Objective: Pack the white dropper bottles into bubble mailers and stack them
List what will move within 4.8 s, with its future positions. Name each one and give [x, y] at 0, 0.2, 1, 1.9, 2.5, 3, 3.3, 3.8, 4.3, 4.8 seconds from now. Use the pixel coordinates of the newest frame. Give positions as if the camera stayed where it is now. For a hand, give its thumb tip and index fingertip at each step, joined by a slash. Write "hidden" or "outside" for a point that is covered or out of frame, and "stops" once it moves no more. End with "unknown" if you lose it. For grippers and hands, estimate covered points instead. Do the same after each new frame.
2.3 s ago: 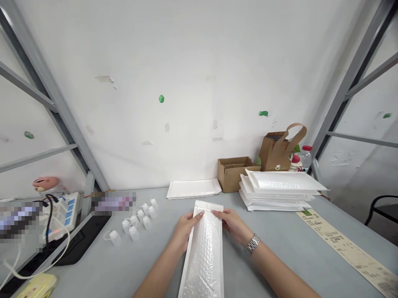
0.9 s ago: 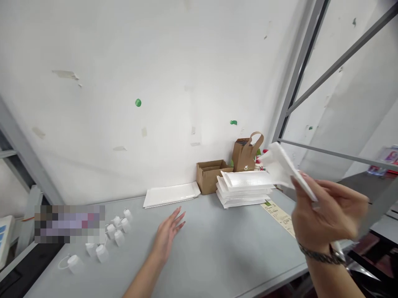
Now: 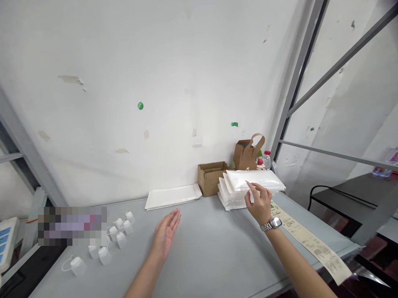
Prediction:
white bubble mailer: [255, 180] [259, 190] [254, 176] [251, 183] [253, 175] [252, 177] [255, 176] [254, 175] [249, 182] [249, 182]
left hand: [173, 215]/[176, 212] [172, 214]/[176, 212] [173, 214]/[176, 212] [173, 215]/[177, 213] [173, 216]/[177, 213] [172, 216]/[176, 214] [172, 215]/[176, 213] [172, 215]/[175, 213] [164, 215]/[166, 213] [165, 215]/[166, 213]
right hand: [248, 193]/[246, 181] [252, 190]/[253, 180] [238, 171]/[236, 175] [247, 180]/[245, 176] [239, 173]/[237, 174] [238, 174]/[236, 176] [241, 174]/[239, 173] [243, 173]/[241, 168] [178, 207]/[177, 197] [183, 202]/[182, 195]

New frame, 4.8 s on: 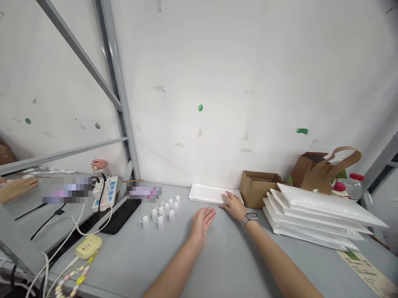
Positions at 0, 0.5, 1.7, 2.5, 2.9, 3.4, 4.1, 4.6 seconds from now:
white bubble mailer: [215, 195] [218, 191] [245, 263] [230, 272] [228, 297] [235, 293] [233, 265] [237, 274]
white dropper bottle: [146, 221] [146, 221] [146, 221] [136, 220] [201, 226] [219, 216] [217, 219] hidden
left hand: [207, 209]/[208, 208] [204, 207]/[207, 207] [159, 242]/[157, 231] [143, 219]/[140, 216] [207, 229]/[201, 211] [226, 222]/[222, 209] [221, 216]/[222, 214] [226, 223]/[227, 223]
right hand: [222, 203]/[222, 196] [233, 199]/[229, 197] [236, 225]/[235, 211] [226, 236]/[226, 226] [223, 243]/[225, 238] [228, 236]/[229, 234] [231, 230]/[231, 231] [232, 228]/[233, 230]

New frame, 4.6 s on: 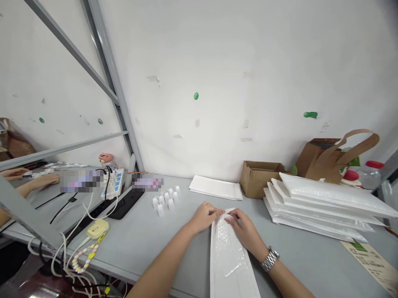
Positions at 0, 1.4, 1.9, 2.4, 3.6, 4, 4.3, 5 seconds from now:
white bubble mailer: [230, 258] [227, 260] [230, 263] [226, 263] [223, 265] [221, 260] [224, 261] [220, 246]
white dropper bottle: [160, 210] [155, 209] [213, 206] hidden hidden hidden hidden hidden
white dropper bottle: [171, 204] [171, 204] [171, 204] [171, 204] [188, 198] [217, 206] [221, 213] hidden
left hand: [222, 212]/[224, 212] [163, 208]/[160, 209] [216, 204]/[215, 199] [220, 216]/[222, 216] [195, 198]/[192, 192] [223, 206]/[220, 202] [224, 209]/[225, 215] [233, 234]/[234, 225]
right hand: [228, 217]/[230, 219] [231, 217]/[234, 217] [226, 223]/[227, 224] [226, 221]/[227, 223] [224, 225]/[223, 227] [224, 222]/[224, 224] [226, 219]/[225, 219] [243, 204]/[241, 198]

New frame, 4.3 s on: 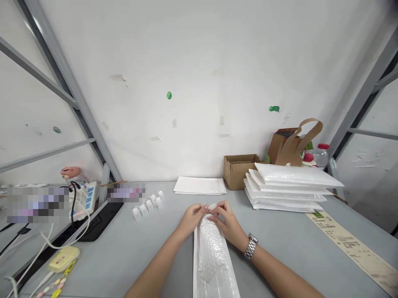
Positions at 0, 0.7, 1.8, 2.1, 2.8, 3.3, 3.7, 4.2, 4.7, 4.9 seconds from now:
white bubble mailer: [213, 257] [207, 243] [204, 247] [202, 246] [325, 177] [298, 170] stops
left hand: [208, 206]/[210, 212] [218, 229]/[219, 220] [214, 216]/[217, 221] [213, 215]/[215, 218] [202, 201]/[207, 201] [200, 203]/[202, 200] [200, 204]/[202, 201] [192, 200]/[193, 200] [183, 194]/[196, 199] [179, 192]/[197, 197]
right hand: [211, 215]/[210, 216] [225, 197]/[224, 193] [218, 206]/[213, 201] [218, 207]/[211, 205] [378, 188]/[387, 183] [270, 167]/[267, 165] [272, 176]/[275, 167] [221, 196]/[216, 189] [228, 188]/[219, 184] [234, 191]/[228, 187]

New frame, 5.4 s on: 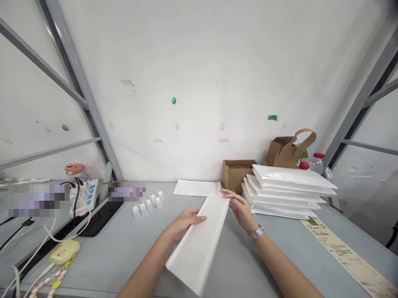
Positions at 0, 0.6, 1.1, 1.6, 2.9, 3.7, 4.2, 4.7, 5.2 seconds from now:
white bubble mailer: [202, 238] [208, 248] [210, 249] [216, 257] [210, 247] [212, 248] [212, 258] [217, 259] [214, 255]
white dropper bottle: [136, 212] [136, 212] [124, 213] [190, 206] hidden hidden hidden hidden hidden
white dropper bottle: [143, 209] [143, 209] [143, 209] [143, 209] [143, 209] [141, 208] [191, 210] [195, 223] hidden
left hand: [205, 217]/[208, 212] [137, 214]/[131, 205] [133, 211]/[128, 206] [195, 210]/[193, 200] [195, 205]/[196, 201] [143, 209]/[139, 202] [194, 212]/[194, 208] [196, 219]/[199, 217] [147, 207]/[138, 196]
right hand: [230, 197]/[227, 196] [210, 212]/[212, 218] [209, 215]/[208, 203] [206, 220]/[205, 218] [212, 208]/[215, 213] [211, 211]/[215, 215] [206, 221]/[209, 223] [205, 221]/[209, 224] [206, 218]/[210, 221]

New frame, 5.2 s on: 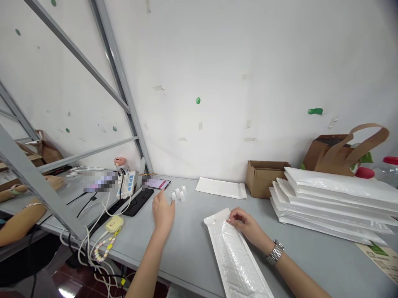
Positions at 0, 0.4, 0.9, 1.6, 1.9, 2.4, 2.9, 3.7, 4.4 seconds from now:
white bubble mailer: [235, 257] [235, 257] [234, 259] [239, 264] [230, 241] [228, 237] [222, 239] [228, 246] [222, 238]
white dropper bottle: [173, 197] [173, 196] [180, 197] [226, 217] hidden hidden hidden hidden hidden
left hand: [172, 199]/[166, 188] [176, 200]/[170, 191] [185, 200]/[180, 192] [226, 213]/[228, 215] [234, 216]/[220, 196] [238, 218]/[239, 214] [235, 214]/[237, 219] [228, 205]/[225, 215] [233, 214]/[232, 216]
right hand: [228, 218]/[231, 222] [228, 219]/[231, 222] [227, 220]/[230, 223] [229, 219]/[231, 222] [249, 201]/[249, 204] [247, 199]/[254, 192] [241, 206]/[233, 199] [233, 213]/[230, 208] [243, 202]/[248, 214]

